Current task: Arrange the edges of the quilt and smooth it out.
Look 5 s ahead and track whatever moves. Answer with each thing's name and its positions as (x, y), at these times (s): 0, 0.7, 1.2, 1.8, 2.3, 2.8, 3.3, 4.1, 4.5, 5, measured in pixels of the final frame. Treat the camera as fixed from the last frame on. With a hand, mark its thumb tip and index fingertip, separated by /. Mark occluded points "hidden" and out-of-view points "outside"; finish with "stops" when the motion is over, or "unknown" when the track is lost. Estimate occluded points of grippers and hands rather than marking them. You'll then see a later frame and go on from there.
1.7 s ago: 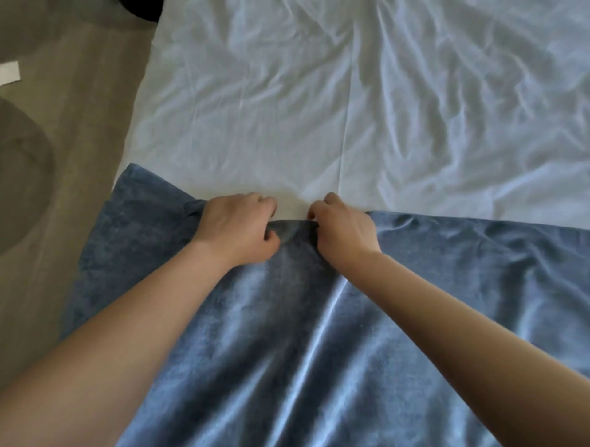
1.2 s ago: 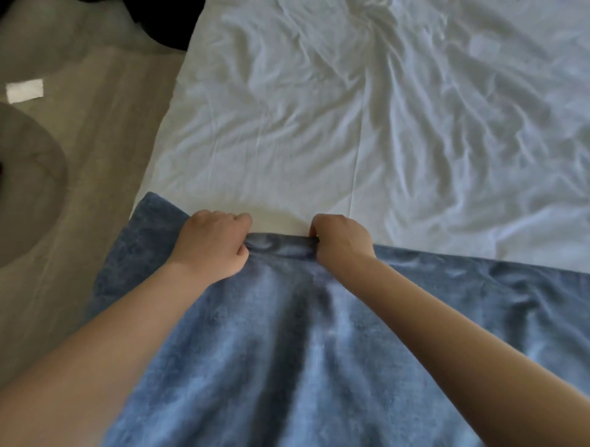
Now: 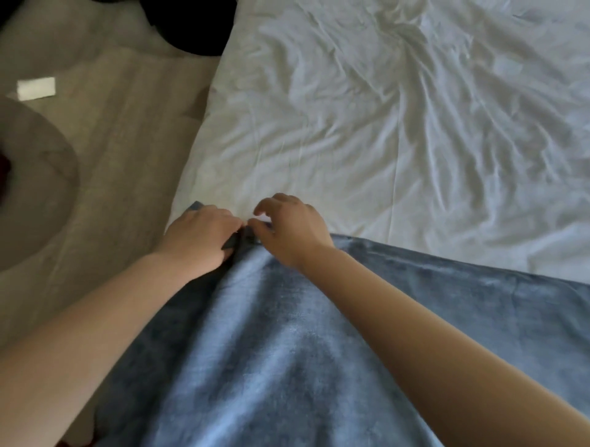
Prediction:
blue-grey bed runner with red stripe: (332, 355) (276, 345) (275, 339) (277, 333) (277, 335) (275, 344) (276, 369) outside outside (321, 423)
left hand: (231, 242)/(232, 247) (162, 223)/(177, 214) (178, 226)/(186, 215) (197, 227)/(205, 207) (190, 207)/(194, 206) (184, 208)/(193, 204) (174, 253)/(160, 224) outside outside outside
right hand: (252, 216)/(256, 211) (232, 220)/(231, 222) (221, 221)/(232, 220) (220, 224)/(227, 222) (211, 212)/(217, 214) (217, 206)/(223, 207) (197, 217)/(207, 201) outside outside outside

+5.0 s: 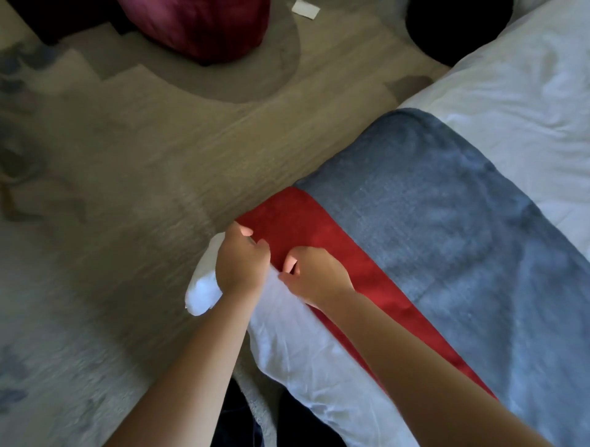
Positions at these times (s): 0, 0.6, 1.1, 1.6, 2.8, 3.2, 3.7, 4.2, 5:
blue-grey bed runner with red stripe: (442, 281) (424, 265) (412, 256) (402, 258) (455, 349) (455, 349) (455, 349) (485, 393) (477, 405)
left hand: (257, 239)/(249, 229) (252, 223)/(245, 219) (253, 219)/(248, 213) (257, 221)/(249, 214) (406, 172)/(385, 154) (512, 176)/(479, 150) outside outside outside
right hand: (281, 270)/(286, 273) (452, 126)/(450, 124) (445, 112)/(449, 124) (435, 109)/(446, 124) (462, 141)/(474, 128) (488, 186)/(496, 179) outside outside outside

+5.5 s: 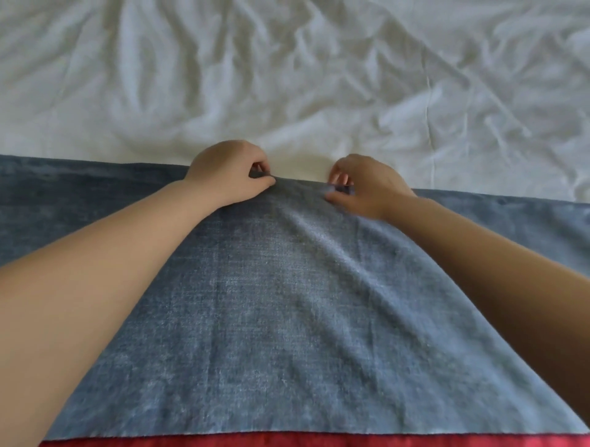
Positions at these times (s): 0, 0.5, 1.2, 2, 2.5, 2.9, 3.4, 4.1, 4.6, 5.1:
blue-grey bed runner with red stripe: (281, 323) (280, 324) (279, 318) (353, 322) (386, 319) (405, 318) (429, 313) (510, 318) (554, 318) outside
left hand: (274, 175)/(270, 174) (283, 174)/(278, 174) (279, 151)/(272, 165) (403, 184)/(390, 183) (443, 176)/(429, 182) (471, 183)/(464, 186) (538, 187)/(523, 195) (565, 189)/(560, 192) outside outside
right hand: (326, 190)/(332, 184) (344, 182)/(340, 180) (371, 169)/(377, 175) (443, 190)/(450, 188) (502, 179)/(503, 192) (538, 190)/(543, 195) outside outside outside outside

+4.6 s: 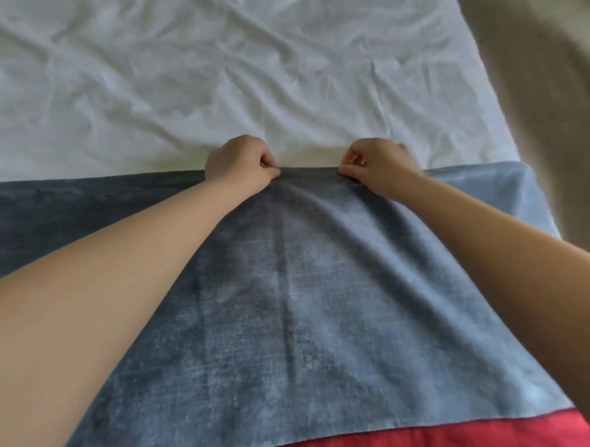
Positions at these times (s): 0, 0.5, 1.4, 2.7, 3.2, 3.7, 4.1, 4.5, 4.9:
blue-grey bed runner with red stripe: (249, 327) (307, 317) (348, 312) outside outside outside outside outside outside
left hand: (280, 166)/(275, 170) (348, 167)/(343, 171) (398, 158)/(391, 164) outside outside outside outside outside outside
right hand: (338, 163)/(346, 165) (431, 169)/(435, 170) (462, 163)/(462, 161) outside outside outside outside outside outside

